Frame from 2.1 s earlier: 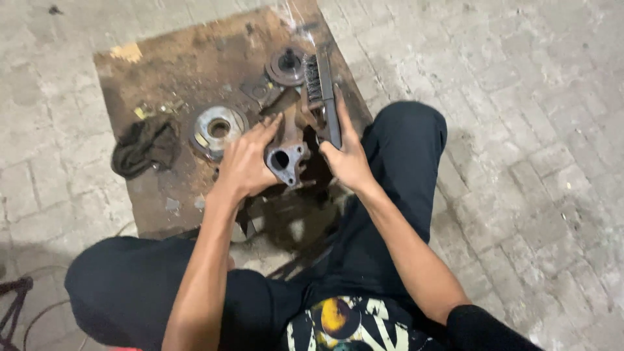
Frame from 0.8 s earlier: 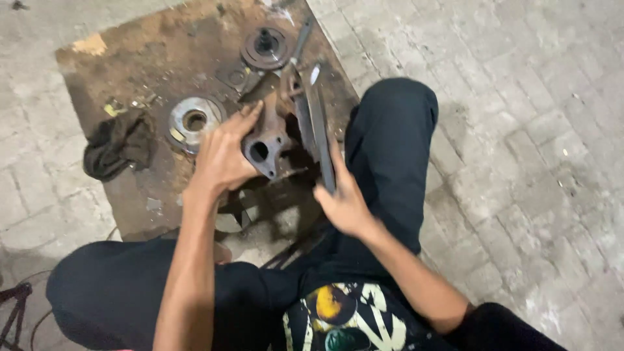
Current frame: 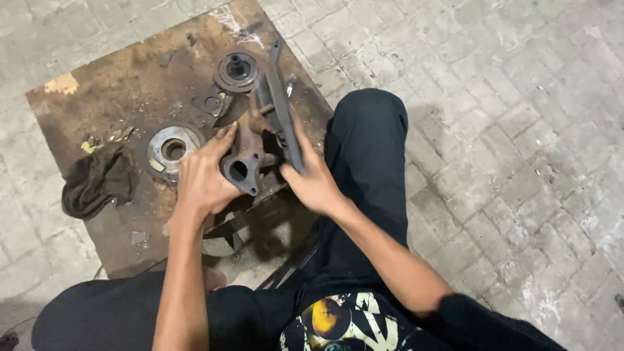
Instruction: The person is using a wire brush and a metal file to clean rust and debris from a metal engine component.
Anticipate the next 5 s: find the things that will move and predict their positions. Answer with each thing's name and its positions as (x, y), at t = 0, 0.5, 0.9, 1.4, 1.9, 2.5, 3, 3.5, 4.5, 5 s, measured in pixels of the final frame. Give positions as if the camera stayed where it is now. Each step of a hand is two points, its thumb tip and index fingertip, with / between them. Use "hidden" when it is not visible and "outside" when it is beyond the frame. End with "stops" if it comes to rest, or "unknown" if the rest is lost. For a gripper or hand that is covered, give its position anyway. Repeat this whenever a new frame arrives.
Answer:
wire brush with dark handle: (281, 115) (289, 118) (281, 97) (286, 97) (279, 101) (300, 140) (300, 141) (300, 140) (308, 159) (308, 153)
rusty flanged engine manifold: (250, 152) (254, 151) (253, 148) (257, 152) (253, 151) (256, 154) (256, 157) (254, 155) (258, 158) (262, 159)
left hand: (258, 181)/(236, 124) (258, 180)/(238, 127) (257, 177)/(238, 127) (259, 178)/(240, 128) (259, 178)/(236, 127) (262, 185)/(241, 129) (261, 187)/(242, 134) (261, 187)/(242, 131) (265, 189)/(241, 134) (265, 187)/(246, 136)
right hand: (290, 170)/(293, 117) (295, 174)/(307, 123) (286, 150)/(297, 100) (295, 153)/(303, 102) (283, 153)/(293, 103) (308, 194)/(314, 148) (305, 194)/(312, 136) (305, 193)/(316, 142) (307, 211)/(320, 164) (306, 207)/(318, 156)

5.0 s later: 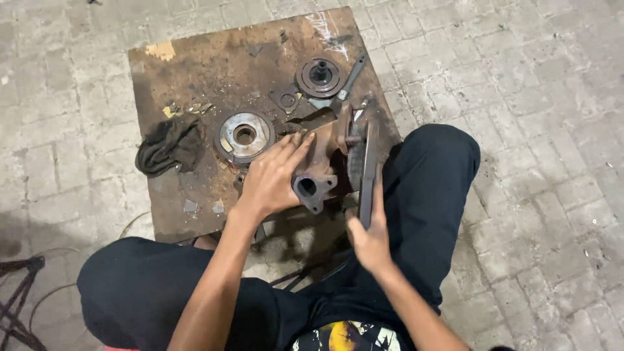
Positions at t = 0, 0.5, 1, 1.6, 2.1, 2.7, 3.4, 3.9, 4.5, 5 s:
wire brush with dark handle: (367, 170) (365, 165) (362, 168) (360, 152) (362, 151) (358, 132) (356, 119) (356, 119) (359, 163) (356, 173)
rusty flanged engine manifold: (320, 164) (317, 163) (313, 162) (313, 158) stops
right hand: (352, 221)/(376, 174) (349, 216)/(374, 174) (349, 215)/(376, 167) (346, 200)/(374, 157) (348, 197)/(376, 144) (350, 176)/(373, 129) (345, 169)/(368, 123) (346, 166)/(367, 124) (354, 219)/(370, 168) (348, 222)/(371, 172)

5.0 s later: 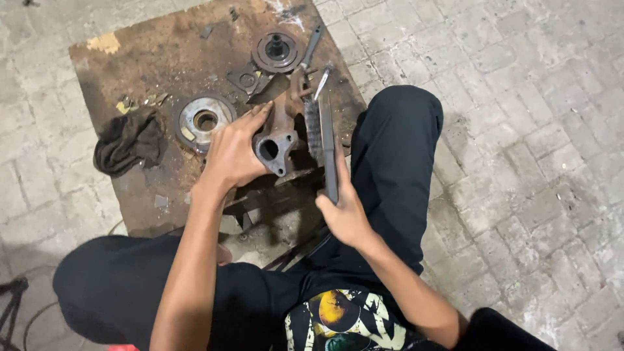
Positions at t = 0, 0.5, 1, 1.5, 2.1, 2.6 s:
wire brush with dark handle: (325, 146) (326, 146) (327, 127) (325, 111) (322, 96) (323, 105)
rusty flanged engine manifold: (280, 133) (280, 132) (282, 130) (283, 130) (282, 120) (283, 129)
right hand: (322, 195)/(340, 144) (322, 199)/(340, 144) (315, 176)/(338, 127) (316, 155)/(338, 106) (317, 144)/(337, 95) (318, 161)/(332, 111)

